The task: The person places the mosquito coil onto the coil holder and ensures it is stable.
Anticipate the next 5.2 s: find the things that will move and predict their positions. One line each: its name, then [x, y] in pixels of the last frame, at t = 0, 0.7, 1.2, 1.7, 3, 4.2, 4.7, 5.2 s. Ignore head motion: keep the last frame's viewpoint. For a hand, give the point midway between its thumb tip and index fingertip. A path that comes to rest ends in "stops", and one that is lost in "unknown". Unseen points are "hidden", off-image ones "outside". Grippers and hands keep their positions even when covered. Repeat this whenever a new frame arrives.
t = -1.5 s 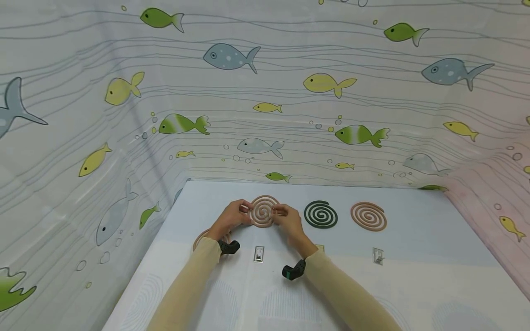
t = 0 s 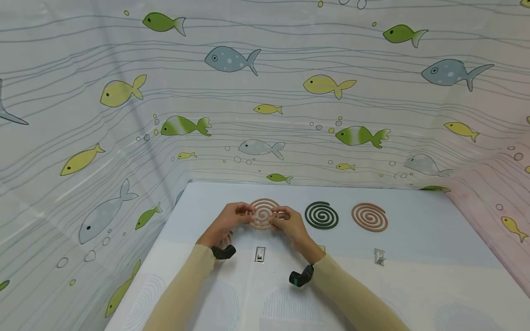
brown mosquito coil: [264, 214] [263, 221] [263, 226] [263, 229] [259, 241] [259, 251] stops
left hand: [250, 215] [249, 221] [249, 227] [250, 231] [246, 242] [249, 254] stops
right hand: [266, 216] [264, 221] [264, 227] [263, 231] [258, 243] [257, 254] stops

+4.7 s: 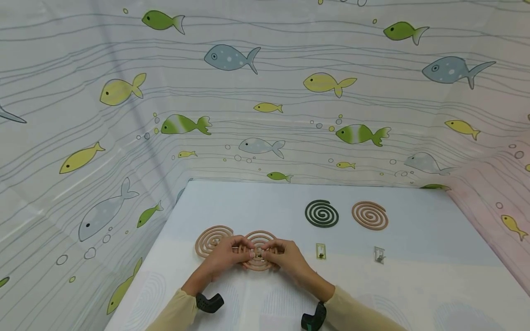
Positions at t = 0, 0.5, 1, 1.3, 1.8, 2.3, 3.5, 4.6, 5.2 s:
left hand: [249, 254] [249, 255] [250, 255] [251, 255] [252, 255] [251, 254] [252, 245] [259, 231] [269, 225]
right hand: [256, 253] [257, 252] [257, 252] [258, 253] [256, 253] [258, 252] [265, 249] [281, 233] [296, 225]

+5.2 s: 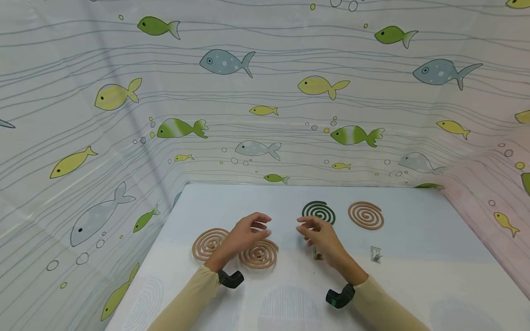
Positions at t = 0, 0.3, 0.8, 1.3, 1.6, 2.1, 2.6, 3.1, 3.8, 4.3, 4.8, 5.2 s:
left hand: [266, 227] [271, 224] [281, 220] [291, 215] [295, 213] [298, 214] [300, 215] [303, 217] [303, 218] [302, 217] [305, 211] [306, 211]
right hand: [293, 226] [301, 224] [315, 221] [323, 217] [327, 214] [328, 214] [328, 214] [327, 214] [325, 211] stops

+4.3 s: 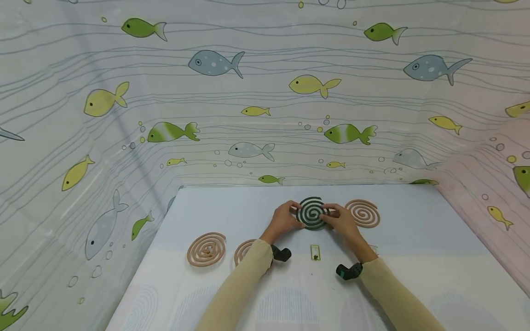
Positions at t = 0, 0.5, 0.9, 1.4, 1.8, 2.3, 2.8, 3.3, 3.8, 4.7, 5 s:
dark green mosquito coil: [312, 212] [313, 210] [313, 210] [314, 210] [314, 211] [313, 211] [313, 212] [312, 214] [312, 217] [313, 226] [313, 230]
left hand: [298, 218] [300, 212] [302, 212] [304, 212] [303, 212] [304, 213] [303, 214] [303, 216] [303, 220] [304, 229] [304, 233]
right hand: [317, 212] [319, 211] [318, 211] [317, 212] [316, 213] [314, 214] [314, 215] [314, 217] [314, 220] [315, 229] [315, 232]

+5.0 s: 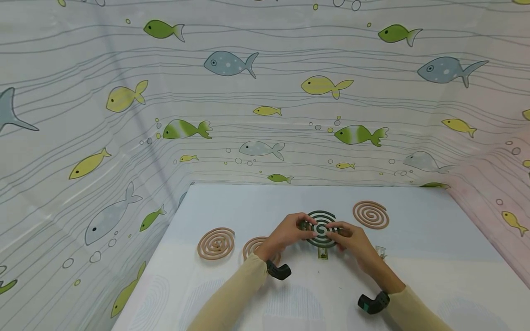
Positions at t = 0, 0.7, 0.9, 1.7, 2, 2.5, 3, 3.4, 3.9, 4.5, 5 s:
dark green mosquito coil: [321, 229] [323, 236] [323, 239] [324, 246] [324, 248] stops
left hand: [312, 231] [314, 239] [314, 241] [316, 249] [316, 251] [317, 253] [316, 254] [316, 254] [316, 253] [315, 249] [313, 243]
right hand: [323, 231] [325, 239] [325, 241] [325, 247] [326, 249] [326, 251] [325, 252] [325, 252] [325, 252] [326, 251] [332, 247]

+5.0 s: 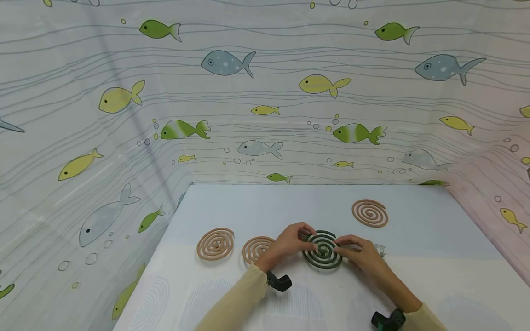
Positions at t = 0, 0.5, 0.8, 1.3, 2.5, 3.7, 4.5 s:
left hand: [312, 242] [313, 233] [318, 228] [331, 220] [344, 216] [352, 211] [355, 213]
right hand: [331, 246] [338, 240] [343, 236] [355, 230] [379, 221] [383, 216] [383, 216]

